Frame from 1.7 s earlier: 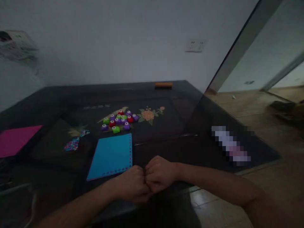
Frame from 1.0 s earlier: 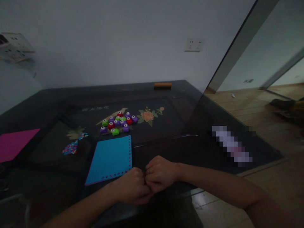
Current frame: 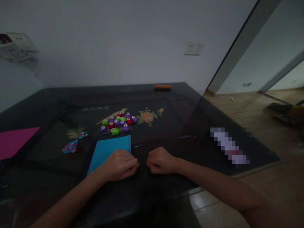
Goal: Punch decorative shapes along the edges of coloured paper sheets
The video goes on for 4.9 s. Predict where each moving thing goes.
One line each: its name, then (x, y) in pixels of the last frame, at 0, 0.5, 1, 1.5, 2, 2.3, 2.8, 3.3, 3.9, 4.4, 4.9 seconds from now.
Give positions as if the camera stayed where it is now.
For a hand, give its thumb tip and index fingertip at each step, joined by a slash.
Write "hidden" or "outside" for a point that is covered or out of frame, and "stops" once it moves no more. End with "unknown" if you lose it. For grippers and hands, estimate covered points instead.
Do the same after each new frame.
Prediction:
blue paper sheet with punched edges: (109, 150) (109, 150) (109, 150) (109, 150) (111, 153) (110, 153) (109, 152) (111, 145) (116, 148) (113, 153) (114, 151)
left hand: (137, 163)/(131, 169) (103, 138)/(105, 134) (104, 151)/(105, 138) (106, 151)/(107, 138) (106, 150)/(107, 137) (106, 150)/(105, 138) (104, 145)/(101, 141) (106, 135)/(105, 130) (105, 143)/(108, 144) (103, 147)/(103, 149) (103, 142)/(101, 145)
right hand: (148, 166)/(153, 169) (142, 139)/(141, 138) (122, 149)/(125, 132) (121, 153)/(125, 132) (122, 153)/(125, 133) (123, 153)/(125, 135) (127, 143)/(131, 141) (129, 134)/(134, 135) (133, 137)/(132, 137) (129, 141)/(128, 142) (130, 139)/(131, 141)

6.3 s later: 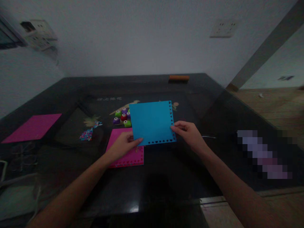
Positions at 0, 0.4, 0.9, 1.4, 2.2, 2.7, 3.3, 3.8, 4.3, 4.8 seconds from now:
blue paper sheet with punched edges: (152, 123) (152, 122) (152, 121) (151, 123) (151, 126) (152, 130) (157, 143) stops
left hand: (143, 140)/(139, 144) (144, 140)/(138, 147) (143, 141)/(139, 146) (144, 145)/(141, 149) (144, 148)/(145, 147) (144, 151)/(143, 151) (147, 162)/(145, 164) stops
right hand: (170, 127)/(172, 130) (171, 126)/(173, 129) (172, 126)/(173, 129) (172, 126)/(172, 128) (171, 126)/(171, 129) (175, 122)/(173, 125) (157, 105)/(157, 108) (147, 115)/(148, 111) (145, 116)/(145, 109) (141, 113)/(140, 109)

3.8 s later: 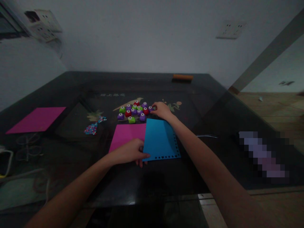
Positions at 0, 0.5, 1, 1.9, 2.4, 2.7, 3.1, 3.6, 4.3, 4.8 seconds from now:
blue paper sheet with punched edges: (161, 139) (161, 139) (161, 139) (162, 141) (161, 133) (148, 110) (154, 110) (152, 110) (153, 110) (156, 112)
small red craft punch: (146, 111) (146, 111) (146, 110) (147, 105) (175, 100) (182, 120) (171, 131) (166, 135) stops
left hand: (152, 157)/(149, 159) (151, 157)/(149, 159) (152, 157)/(149, 159) (153, 157)/(150, 159) (152, 149)/(147, 152) (148, 129)/(144, 133) (161, 131)/(160, 135) (158, 133)/(157, 138) (159, 135)/(160, 138) (158, 138)/(159, 140)
right hand: (151, 112)/(151, 109) (149, 113)/(149, 106) (145, 110)/(145, 106) (145, 109)/(148, 104) (170, 107)/(174, 97) (183, 121)/(183, 114) (173, 131)/(170, 127) (167, 137)/(165, 132) (167, 138)/(166, 132) (166, 139)/(165, 135)

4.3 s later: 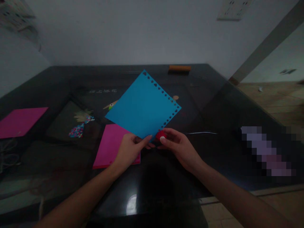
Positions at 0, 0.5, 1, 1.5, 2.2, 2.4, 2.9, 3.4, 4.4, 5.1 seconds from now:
left hand: (152, 136)/(154, 139) (151, 139)/(152, 141) (152, 139)/(153, 140) (155, 141)/(156, 142) stops
right hand: (160, 140)/(160, 132) (159, 142)/(158, 136) (157, 143)/(159, 138) stops

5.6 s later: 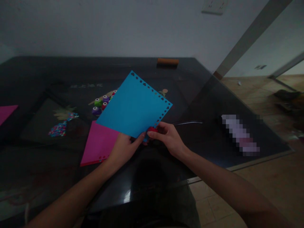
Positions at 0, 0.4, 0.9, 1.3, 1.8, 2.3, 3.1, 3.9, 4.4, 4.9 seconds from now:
blue paper sheet with punched edges: (134, 106) (134, 107) (133, 104) (132, 103) (122, 98) (121, 97) (125, 97) (132, 100) (141, 109) (151, 115)
small red craft punch: (152, 132) (152, 132) (151, 131) (152, 131) (153, 129) (156, 127) (157, 126) (173, 108) (180, 96) (180, 98)
left hand: (146, 133)/(147, 133) (145, 133)/(146, 132) (144, 131)/(145, 134) (143, 131)/(144, 133) (139, 126)/(138, 132) (138, 126)/(137, 130) (139, 125)/(140, 126) (137, 124)/(138, 130) (144, 130)/(142, 137) (150, 138)/(148, 146)
right hand: (148, 134)/(149, 131) (147, 135)/(148, 130) (148, 135)/(148, 131) (148, 136)/(147, 128) (154, 128)/(149, 127) (158, 119)/(152, 128) (156, 128)/(153, 123) (169, 113)/(167, 106) (176, 95)/(178, 94) (178, 97)/(179, 95)

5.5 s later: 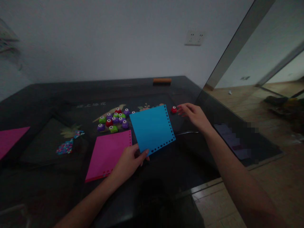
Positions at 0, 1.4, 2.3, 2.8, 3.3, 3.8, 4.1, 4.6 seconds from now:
blue paper sheet with punched edges: (152, 129) (179, 132) (176, 137) stops
left hand: (149, 150)/(147, 158) (161, 168)/(163, 168) (168, 171)/(171, 156) (166, 172)/(170, 155) (165, 170)/(170, 152) (139, 143)/(145, 136) (101, 130)/(105, 128) (109, 143)/(107, 133)
right hand: (181, 105)/(176, 108) (191, 131)/(191, 124) (190, 134)/(188, 126) (189, 135)/(187, 127) (191, 131)/(189, 127) (192, 129)/(189, 126) (180, 122)/(177, 120) (125, 137)/(127, 129)

